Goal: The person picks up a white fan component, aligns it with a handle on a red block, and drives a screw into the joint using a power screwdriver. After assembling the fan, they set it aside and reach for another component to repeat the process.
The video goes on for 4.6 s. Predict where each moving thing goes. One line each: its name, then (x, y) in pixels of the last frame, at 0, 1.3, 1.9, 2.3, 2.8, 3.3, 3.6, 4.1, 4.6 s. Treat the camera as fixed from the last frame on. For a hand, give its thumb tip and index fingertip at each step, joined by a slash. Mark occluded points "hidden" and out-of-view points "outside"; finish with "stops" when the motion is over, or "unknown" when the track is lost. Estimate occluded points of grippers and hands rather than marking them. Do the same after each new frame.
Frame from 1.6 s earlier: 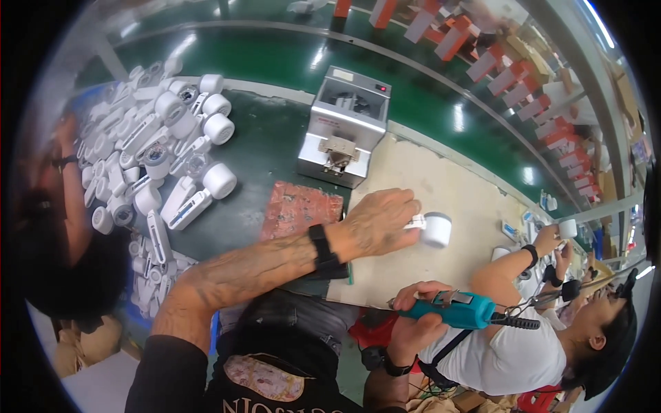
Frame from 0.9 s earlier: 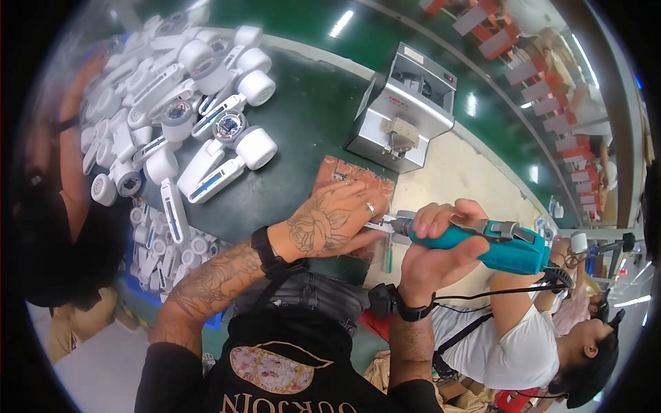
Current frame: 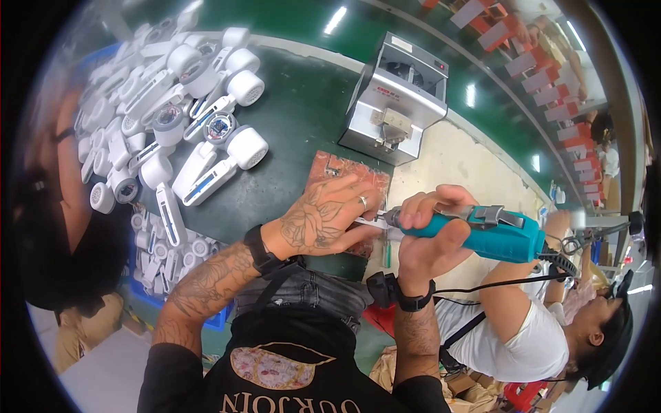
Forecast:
teal power screwdriver: (477, 231) (480, 156) (469, 179) (467, 166) (462, 110) (471, 203) (462, 203) (486, 244) (466, 311)
white handheld fan: (374, 224) (379, 204) (380, 207) (380, 207) (379, 204) (381, 204) (380, 205) (386, 220) (122, 100)
left hand: (370, 235)/(371, 209) (371, 212)/(382, 183) (369, 216)/(377, 186) (371, 215)/(377, 185) (372, 211)/(382, 186) (370, 213)/(379, 185) (370, 214)/(378, 187) (368, 233)/(381, 216) (121, 116)/(135, 93)
right hand: (465, 232)/(442, 186) (461, 133)/(439, 129) (452, 165)/(431, 160) (447, 148)/(427, 156) (435, 87)/(418, 105) (461, 193)/(437, 175) (448, 195)/(430, 186) (489, 237)/(466, 218) (462, 319)/(445, 283)

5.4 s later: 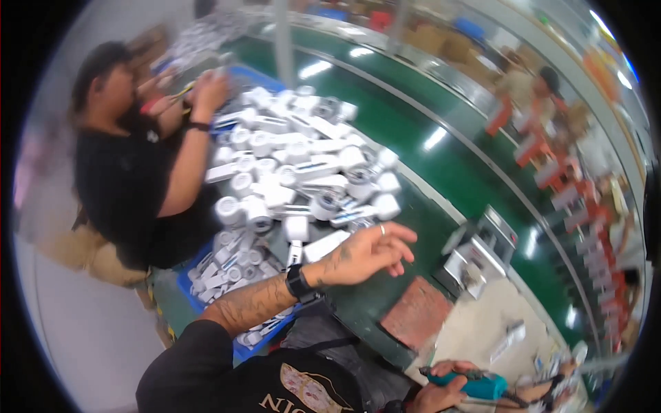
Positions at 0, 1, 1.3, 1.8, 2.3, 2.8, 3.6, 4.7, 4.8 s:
teal power screwdriver: (470, 383) (503, 378) (501, 356) (502, 322) (500, 320) (500, 320) (503, 265) (502, 287) (510, 277)
white handheld fan: (508, 339) (501, 329) (458, 320) (443, 315) (443, 315) (444, 315) (441, 303) stops
left hand: (392, 248)/(403, 240) (486, 335)/(491, 321) (434, 325)/(446, 311) (431, 323)/(435, 309) (432, 324)/(436, 308) (431, 323)/(439, 307) (430, 316)/(439, 297) stops
right hand: (462, 377)/(457, 360) (494, 381)/(491, 360) (499, 360)/(489, 336) (505, 326)/(491, 302) (496, 321)/(485, 298) (499, 322)/(488, 296) (493, 254)/(484, 253) (496, 274)/(484, 274) (503, 262)/(491, 257)

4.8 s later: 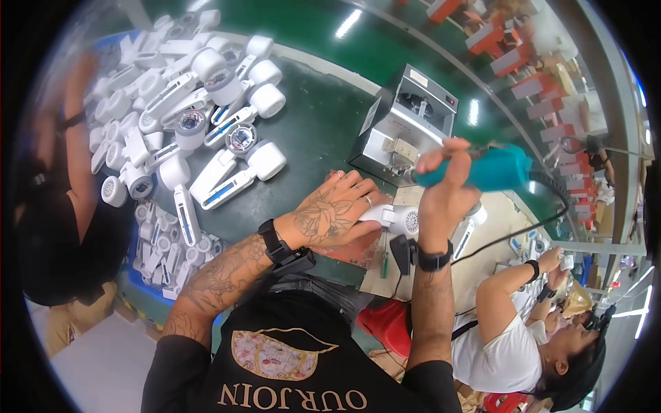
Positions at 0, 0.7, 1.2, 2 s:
teal power screwdriver: (475, 170) (467, 225) (458, 226) (471, 278)
white handheld fan: (384, 215) (386, 213) (386, 215) (138, 70)
left hand: (376, 226)/(386, 201) (375, 222)/(381, 201) (376, 224)/(386, 201) (134, 82)/(139, 71)
right hand: (461, 151)/(443, 144) (457, 217)/(440, 197) (440, 216)/(429, 211) (479, 292)/(460, 267)

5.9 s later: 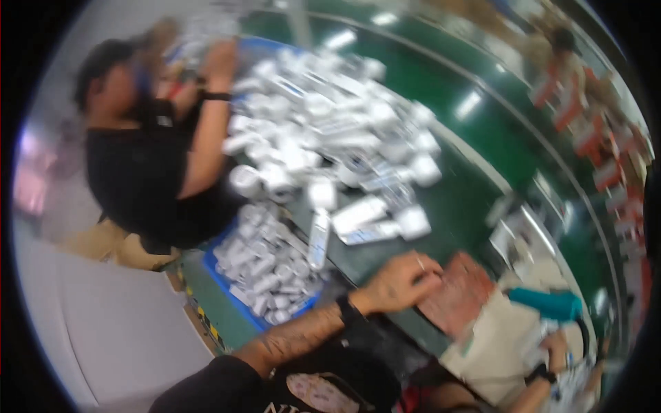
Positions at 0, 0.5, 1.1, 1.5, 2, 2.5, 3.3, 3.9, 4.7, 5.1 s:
teal power screwdriver: (545, 304) (546, 293) (512, 386) (525, 393) (542, 360) (574, 258) (551, 304) (546, 299) (555, 308) (542, 322)
white handheld fan: (542, 329) (542, 329) (538, 319) (534, 332) (477, 317) (473, 306) stops
left hand: (433, 281)/(436, 270) (420, 271)/(424, 262) (536, 332)/(533, 314) (530, 340)/(531, 325) (465, 323)/(477, 309) (467, 316)/(470, 297) (468, 315)/(473, 292) stops

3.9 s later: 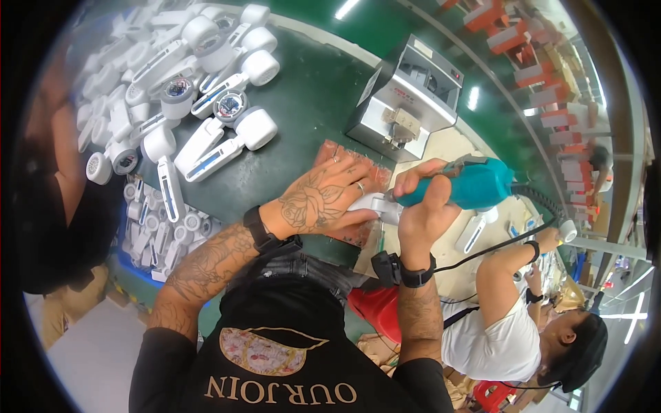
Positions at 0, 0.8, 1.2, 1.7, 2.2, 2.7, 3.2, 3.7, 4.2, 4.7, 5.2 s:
teal power screwdriver: (460, 187) (477, 199) (461, 220) (452, 215) (466, 301) (460, 295) (454, 319) (456, 304) (513, 217) (467, 117) (469, 182)
white handheld fan: (374, 203) (375, 204) (375, 203) (367, 201) (165, 59) hidden hidden hidden hidden hidden hidden
white handheld fan: (476, 227) (476, 227) (476, 227) (476, 227) (476, 227) (476, 227) (477, 220) (467, 209) (386, 198) (373, 196) (377, 197)
left hand: (369, 216)/(371, 185) (365, 212)/(368, 189) (367, 214)/(371, 188) (367, 212)/(377, 187) (167, 95)/(172, 75) (197, 19)/outside (471, 235)/(468, 212) (458, 214)/(456, 193) (376, 195)/(378, 179) (372, 210)/(381, 180) (372, 209)/(377, 178)
right hand: (445, 180)/(422, 168) (466, 188)/(439, 159) (449, 221)/(427, 190) (432, 215)/(420, 194) (475, 309)/(455, 256) (424, 292)/(421, 263) (429, 329)/(420, 285) (433, 315)/(423, 271) (511, 215)/(483, 168) (446, 103)/(430, 102) (463, 178)/(437, 153)

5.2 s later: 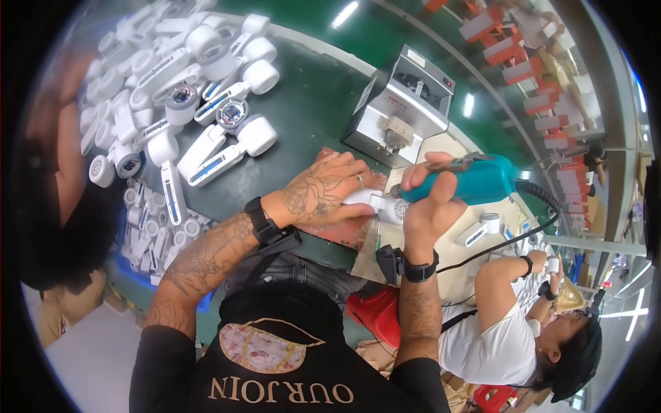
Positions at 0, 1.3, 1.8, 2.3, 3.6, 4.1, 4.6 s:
teal power screwdriver: (460, 183) (460, 150) (454, 210) (450, 199) (473, 182) (454, 182) (465, 190)
left hand: (369, 212)/(373, 183) (366, 208)/(374, 182) (365, 210)/(377, 183) (364, 205)/(374, 185) (263, 180)/(263, 158) (275, 175)/(269, 165) (283, 176)/(278, 165)
right hand: (453, 179)/(430, 157) (449, 136)/(429, 132) (439, 204)/(423, 186) (433, 190)/(418, 182) (455, 170)/(461, 159) (437, 165)/(457, 157) (449, 172)/(461, 165)

